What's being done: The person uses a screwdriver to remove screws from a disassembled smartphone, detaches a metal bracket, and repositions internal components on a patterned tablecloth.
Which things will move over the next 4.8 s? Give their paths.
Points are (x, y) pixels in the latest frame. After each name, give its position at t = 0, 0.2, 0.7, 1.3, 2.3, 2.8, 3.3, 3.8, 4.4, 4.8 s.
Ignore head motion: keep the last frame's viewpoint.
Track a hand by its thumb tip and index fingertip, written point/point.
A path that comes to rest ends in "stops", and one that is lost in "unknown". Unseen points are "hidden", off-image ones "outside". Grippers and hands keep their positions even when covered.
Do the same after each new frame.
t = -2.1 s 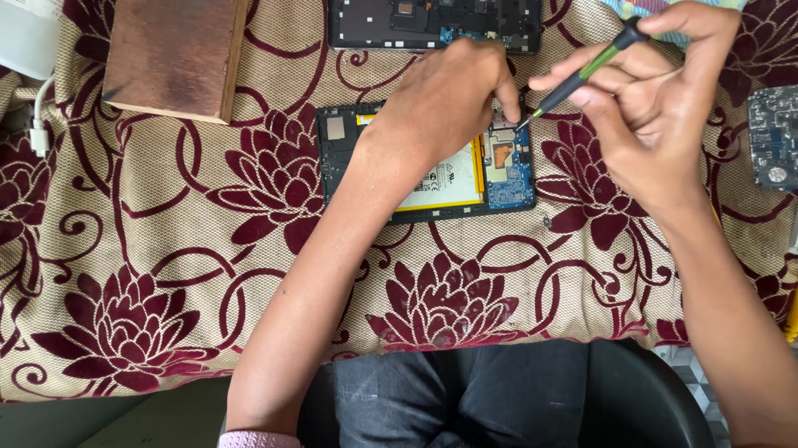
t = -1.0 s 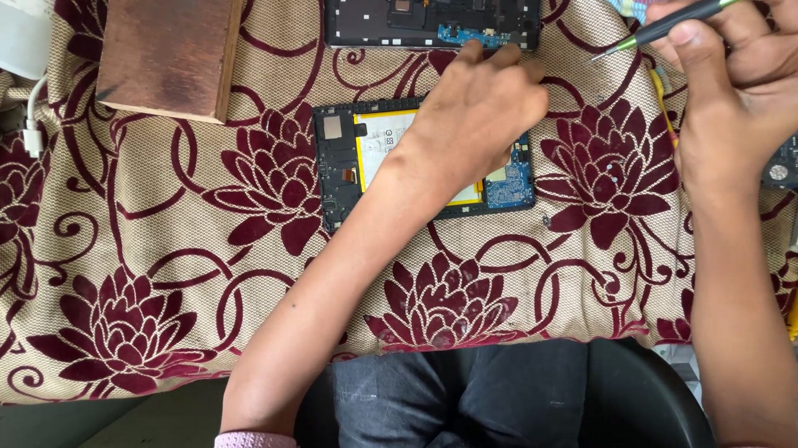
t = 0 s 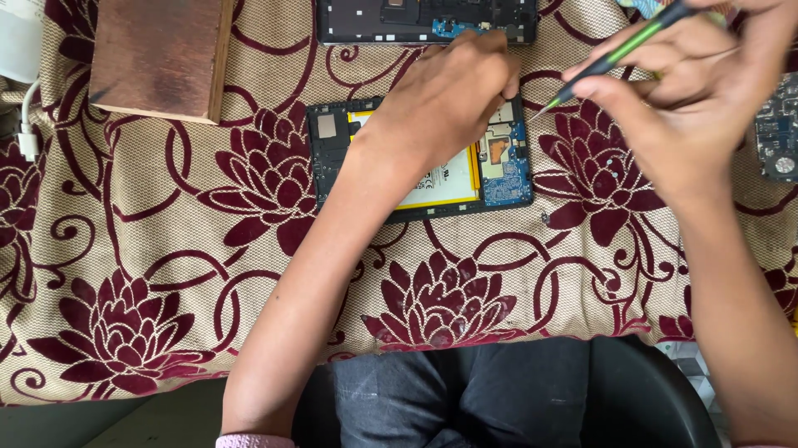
green and black screwdriver: (607, 61) (582, 76) (581, 73) (552, 78) (548, 98) (550, 92) (542, 95) (554, 83) (669, 97) (664, 98)
left hand: (501, 93)/(502, 86) (495, 101)/(508, 94) (501, 110)/(506, 94) (497, 111)/(506, 96) (500, 102)/(507, 100) (497, 98)/(516, 94) stops
right hand: (601, 78)/(682, 18) (573, 95)/(661, 43) (574, 96)/(658, 46) (547, 93)/(614, 48) (530, 104)/(608, 65) (541, 95)/(597, 70) (537, 86)/(594, 62) (525, 93)/(610, 49) (653, 97)/(737, 49) (648, 92)/(718, 48)

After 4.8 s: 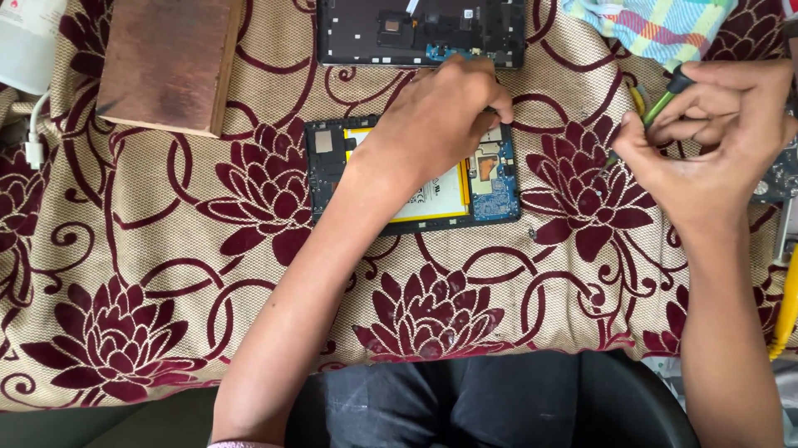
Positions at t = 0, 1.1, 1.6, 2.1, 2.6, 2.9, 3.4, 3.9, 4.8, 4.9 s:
green and black screwdriver: (647, 121) (585, 114) (597, 107) (610, 104) (639, 111) (643, 114) (637, 128) (633, 131) (624, 133) (621, 134)
tiny silver screw: hidden (506, 151) (506, 147) (512, 144) (524, 129) stops
left hand: (491, 120)/(505, 116) (492, 139)/(502, 118) (490, 164)/(512, 138) (507, 150)/(511, 142) (520, 136)/(534, 117) (519, 138)/(534, 119) (518, 129)/(532, 114) stops
right hand: (633, 114)/(695, 75) (586, 116)/(660, 95) (601, 113)/(681, 75) (614, 115)/(710, 66) (630, 113)/(757, 84) (629, 115)/(752, 88) (620, 130)/(774, 122) (615, 130)/(776, 121) (606, 132)/(744, 115) (601, 135)/(724, 123)

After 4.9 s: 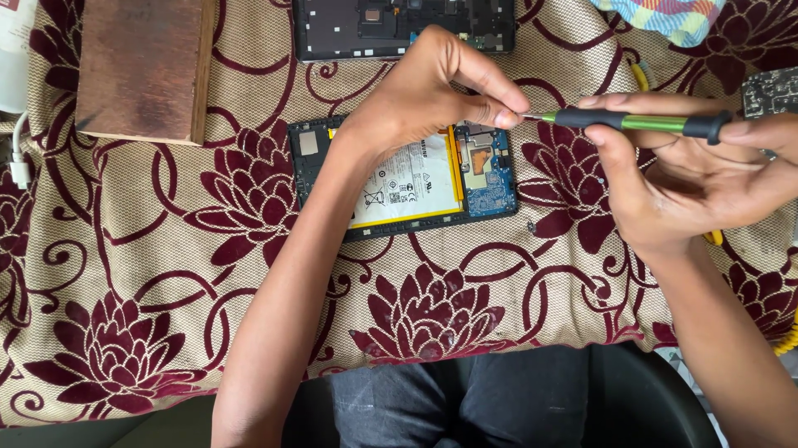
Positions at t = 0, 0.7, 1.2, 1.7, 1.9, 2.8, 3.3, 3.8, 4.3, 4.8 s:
green and black screwdriver: (623, 121) (571, 120) (566, 123) (567, 125) (565, 123) (570, 112) (573, 110) (588, 103) (612, 92) (625, 123)
tiny silver screw: (520, 116) (495, 147) (493, 147) (490, 147) (490, 148) (492, 145) (491, 142) (497, 140) (503, 131) (508, 140)
left hand: (508, 118)/(524, 101) (485, 115)/(496, 68) (489, 112)/(497, 73) (492, 118)/(497, 84) (491, 121)/(499, 93) (493, 129)/(500, 105) (491, 127)/(497, 107) (495, 151)/(505, 116) (502, 144)/(500, 132) (507, 154)/(517, 129)
right hand: (603, 120)/(739, 108) (563, 128)/(642, 102) (559, 128)/(629, 109) (560, 131)/(629, 111) (562, 128)/(629, 106) (565, 119)/(637, 86) (571, 118)/(648, 81) (577, 114)/(624, 81) (612, 104)/(618, 88) (607, 114)/(634, 100)

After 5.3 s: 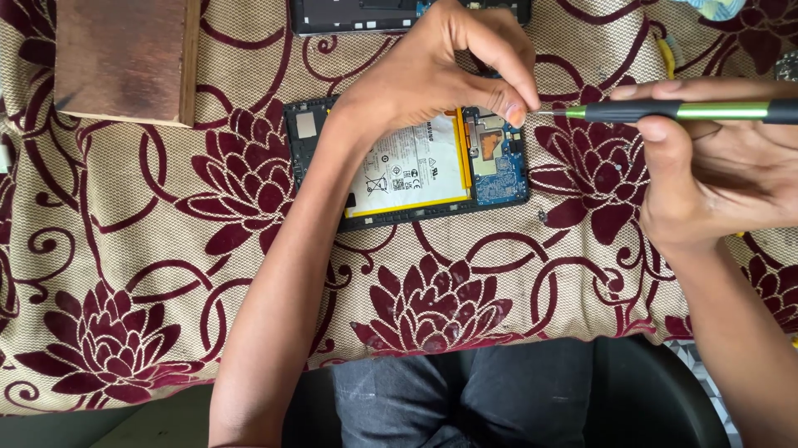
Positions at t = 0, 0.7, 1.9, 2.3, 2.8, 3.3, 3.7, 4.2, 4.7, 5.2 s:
green and black screwdriver: (673, 111) (675, 118) (677, 121) (692, 112) (695, 108) (677, 107) (665, 110) (738, 61) (771, 33) (784, 40)
opened tablet with white battery: (408, 157) (408, 157) (408, 157) (408, 157) (408, 157) (408, 157) (408, 157) (408, 157) (409, 152) (420, 201)
tiny silver screw: (531, 112) (533, 103) (534, 88) (547, 84) (541, 77) (540, 85) (534, 91) hidden hidden hidden
left hand: (526, 124)/(539, 100) (525, 106)/(538, 92) (536, 101)/(553, 79) (533, 108)/(552, 73) (551, 103)/(557, 86) (548, 105)/(552, 87) (536, 108)/(540, 89) (593, 139)/(585, 122) (494, 225)/(555, 87) (506, 140)/(431, 92)
right hand: (658, 100)/(693, 84) (655, 106)/(699, 86) (670, 108)/(701, 87) (684, 100)/(716, 87) (685, 97)/(729, 83) (661, 93)/(684, 82) (647, 94)/(676, 78) (770, 80)/(759, 62) outside/(778, 44) (782, 36)/outside

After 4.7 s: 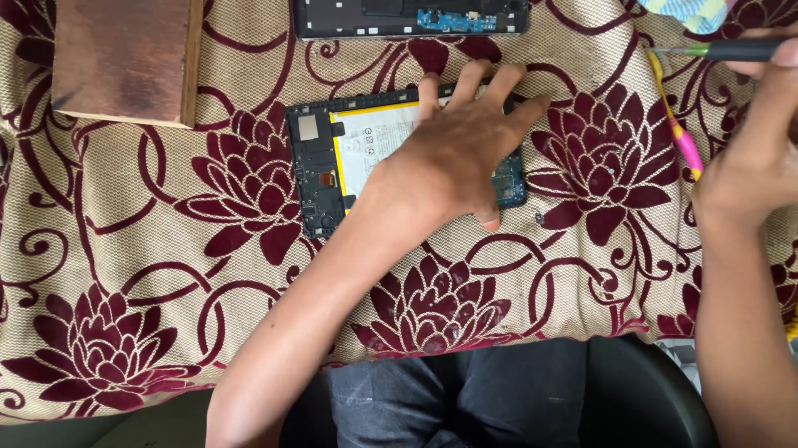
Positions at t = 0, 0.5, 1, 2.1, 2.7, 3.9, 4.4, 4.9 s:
green and black screwdriver: (742, 51) (753, 56) outside (579, 114) (572, 107) (692, 84) (714, 109) (696, 110)
opened tablet with white battery: (407, 158) (417, 206) (391, 239) (411, 136) (406, 144) stops
small blue circuit board strip: (455, 22) (455, 22) (455, 22) (509, 88) (508, 109) (504, 96) stops
left hand: (488, 231)/(545, 99) (500, 149)/(428, 103) (334, 265)/(466, 218) (417, 219)/(387, 83) (445, 124)/(503, 74) (439, 120)/(509, 93) stops
right hand: (784, 75)/(749, 61) (751, 54)/(767, 45) (634, 2)/outside (529, 106)/(522, 96) (516, 115)/(515, 94) (666, 90)/outside (680, 111)/outside (662, 113)/(773, 84)

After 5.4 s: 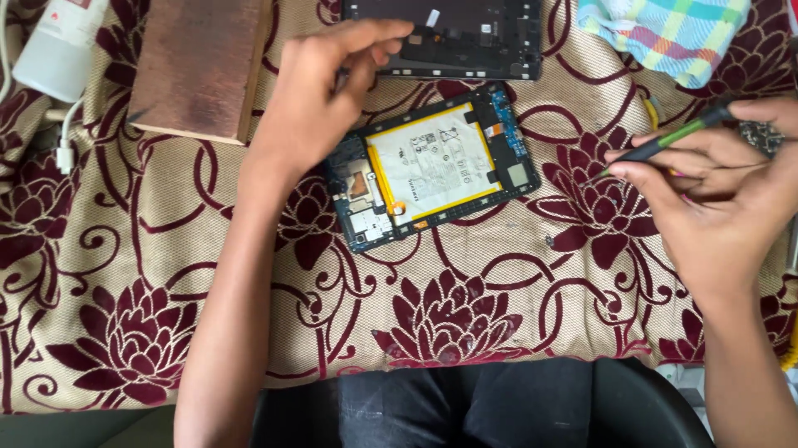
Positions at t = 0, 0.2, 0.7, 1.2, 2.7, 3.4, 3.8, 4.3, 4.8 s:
green and black screwdriver: (663, 143) (555, 125) (355, 140) (345, 158) (285, 208) (288, 219) (296, 194) (305, 190) (341, 168)
left hand: (363, 56)/(408, 19) (352, 66)/(389, 39) (334, 40)/(357, 21) (340, 43)/(358, 34) (353, 43)/(371, 40) (350, 41)/(373, 40) (351, 43)/(374, 44) (359, 45)/(381, 43) (398, 85)/(412, 76)
right hand: (632, 150)/(728, 102) (535, 140)/(629, 87) (355, 155)/(382, 103) (345, 178)/(363, 126) (312, 201)/(294, 204) (311, 222)/(286, 221) (313, 217)/(296, 200) (311, 204)/(304, 184) (330, 198)/(341, 138)

